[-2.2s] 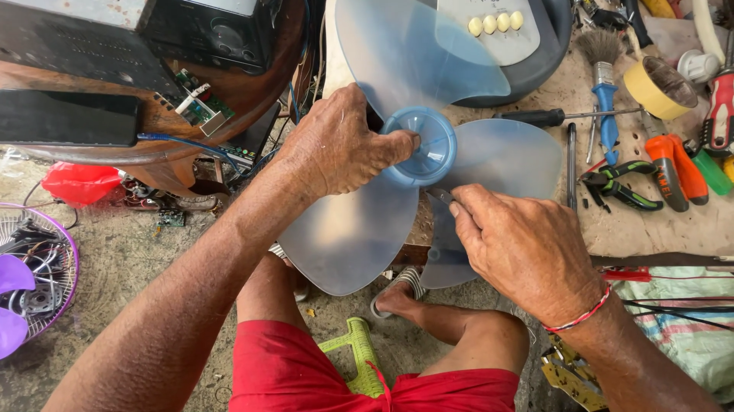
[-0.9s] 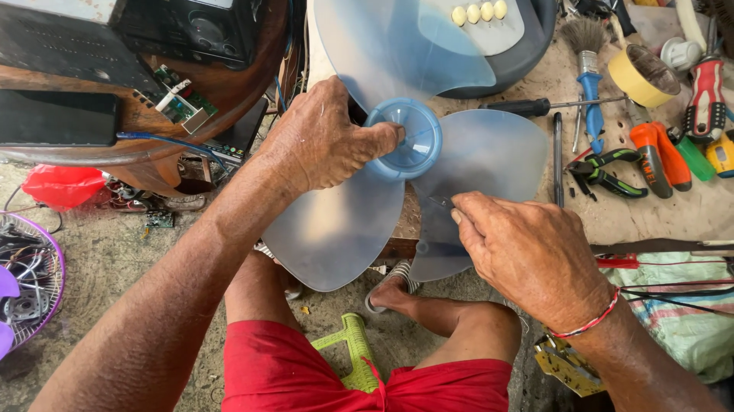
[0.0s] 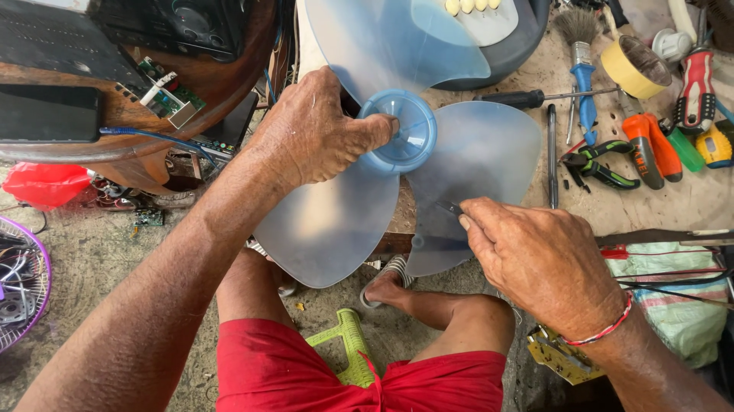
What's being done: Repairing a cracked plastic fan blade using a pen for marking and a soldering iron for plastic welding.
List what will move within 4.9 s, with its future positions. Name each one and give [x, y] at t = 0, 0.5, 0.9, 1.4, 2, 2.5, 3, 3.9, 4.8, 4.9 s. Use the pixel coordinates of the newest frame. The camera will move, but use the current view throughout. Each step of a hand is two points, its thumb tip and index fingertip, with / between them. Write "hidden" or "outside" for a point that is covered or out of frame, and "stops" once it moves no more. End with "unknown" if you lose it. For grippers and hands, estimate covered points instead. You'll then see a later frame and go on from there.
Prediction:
translucent blue three-blade fan propeller: [396, 132] [396, 131] [395, 132] [398, 132] [398, 134] [398, 129] [430, 140] [380, 125] [465, 127] [465, 127]
small metal cutter blade: [452, 208] [457, 215] [457, 218] [470, 226] [487, 245] [573, 285] hidden hidden hidden hidden
green-handled soldering iron: hidden hidden hidden hidden hidden hidden outside outside [563, 364] [542, 358]
left hand: [389, 127]/[323, 118] [388, 124]/[323, 121] [387, 127]/[323, 120] [387, 124]/[333, 129] [389, 122]/[333, 128] [390, 119]/[349, 143] [438, 104]/[376, 127] [385, 100]/[367, 103] [423, 286]/[442, 263] [430, 284]/[447, 263]
right hand: [473, 225]/[470, 214] [478, 232]/[475, 220] [477, 235]/[476, 223] [491, 246]/[487, 232] [504, 260]/[504, 254] [582, 310]/[577, 297] [708, 110]/[714, 92] outside [606, 410]/[571, 389] [584, 375]/[528, 370]

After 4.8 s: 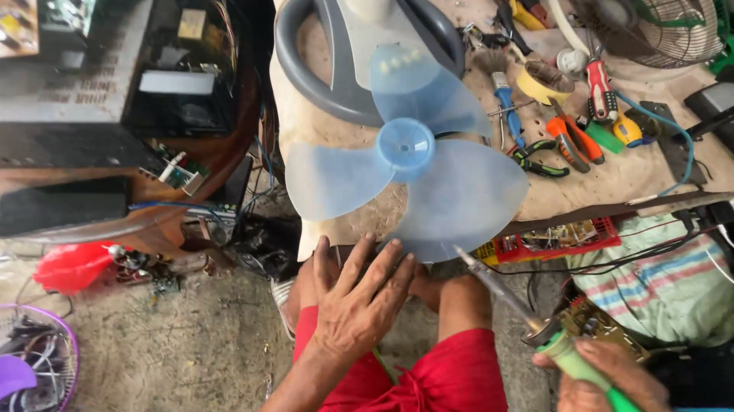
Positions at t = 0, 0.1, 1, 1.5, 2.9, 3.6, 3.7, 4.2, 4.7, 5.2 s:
green-handled soldering iron: [548, 338] [536, 341] [480, 268] [507, 303] [472, 254] stops
left hand: [401, 281]/[411, 258] [406, 278]/[416, 258] [422, 261]/[412, 245] [420, 266]/[414, 249] [411, 259]/[408, 248] stops
right hand: [589, 369]/[556, 356] [573, 347]/[524, 352] [492, 286]/[498, 263] [527, 322]/[535, 296] [490, 271]/[495, 250] [484, 270]/[492, 253] [483, 272]/[492, 252] [481, 272]/[490, 253] [483, 273]/[490, 256] [487, 276]/[494, 258]

